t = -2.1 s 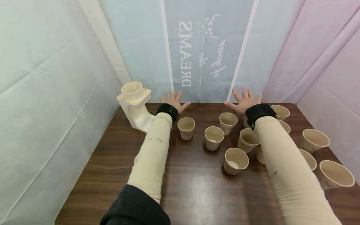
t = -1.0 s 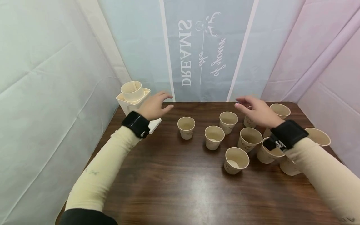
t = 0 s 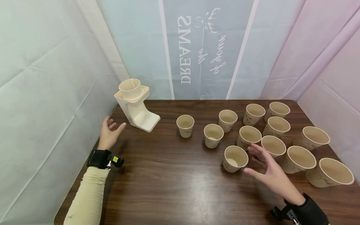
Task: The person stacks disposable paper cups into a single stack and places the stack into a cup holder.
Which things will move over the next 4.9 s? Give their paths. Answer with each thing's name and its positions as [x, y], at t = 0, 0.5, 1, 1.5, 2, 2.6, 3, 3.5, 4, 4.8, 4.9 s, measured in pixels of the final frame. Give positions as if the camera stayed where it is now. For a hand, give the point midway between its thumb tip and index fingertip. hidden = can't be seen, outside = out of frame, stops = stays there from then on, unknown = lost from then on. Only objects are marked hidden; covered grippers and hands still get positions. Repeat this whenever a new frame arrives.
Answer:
cream plastic cup holder: [134, 105] [134, 105] [135, 105] [138, 107] [141, 113] [146, 119] stops
beige paper cup: [235, 159] [235, 159] [233, 159] [229, 162] [225, 164] [217, 167] [217, 166] [213, 166] [204, 166] [201, 165] [201, 165]
left hand: [116, 119] [127, 110] [129, 111] [134, 115] [136, 123] [143, 130] [141, 131] [154, 144] [189, 159] [203, 168] [204, 168]
right hand: [252, 158] [239, 161] [236, 162] [231, 164] [226, 167] [220, 169] [219, 169] [214, 169] [207, 169] [212, 168] [213, 169]

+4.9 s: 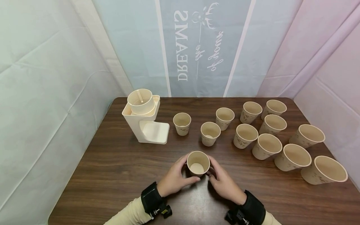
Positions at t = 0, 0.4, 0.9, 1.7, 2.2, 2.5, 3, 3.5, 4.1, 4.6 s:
right hand: [210, 167] [210, 167] [211, 166] [220, 136] [217, 130] [215, 130] [214, 129] [214, 130] [217, 128] [217, 134]

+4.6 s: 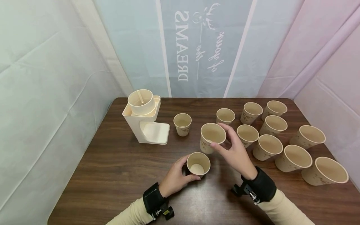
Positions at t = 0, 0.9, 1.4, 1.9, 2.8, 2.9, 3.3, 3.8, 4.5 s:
beige paper cup: [198, 165] [195, 171] [196, 173] [196, 172] hidden hidden hidden hidden hidden
beige paper cup: [212, 137] [203, 155] [201, 159] [199, 162] stops
right hand: [218, 135] [208, 154] [205, 159] [204, 162] stops

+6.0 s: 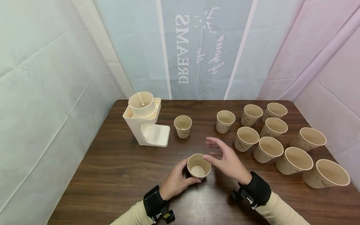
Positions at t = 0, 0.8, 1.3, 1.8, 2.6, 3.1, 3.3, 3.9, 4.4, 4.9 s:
beige paper cup: [183, 126] [183, 126] [183, 126] [183, 126] [185, 126] [190, 126] [191, 125] [195, 123] [200, 122] [201, 127]
right hand: [207, 148] [197, 121] [192, 120] [186, 122] [188, 122] [193, 121] [194, 120] [198, 118] [203, 117] [205, 123]

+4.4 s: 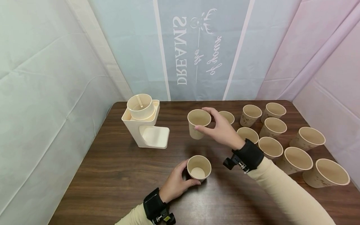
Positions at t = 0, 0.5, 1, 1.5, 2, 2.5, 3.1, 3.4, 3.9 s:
beige paper cup: [199, 167] [199, 168] [199, 168] [198, 174] [197, 177] [196, 177] hidden hidden hidden
beige paper cup: [199, 123] [200, 129] [201, 139] [201, 153] [200, 160] [200, 163] [199, 165] stops
right hand: [202, 118] [204, 124] [204, 137] [204, 150] [203, 159] [203, 163] [202, 166] stops

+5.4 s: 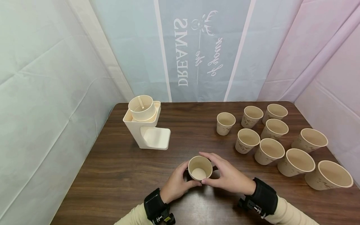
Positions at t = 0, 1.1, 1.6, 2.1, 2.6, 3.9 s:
right hand: [202, 168] [264, 167] [316, 163] unknown

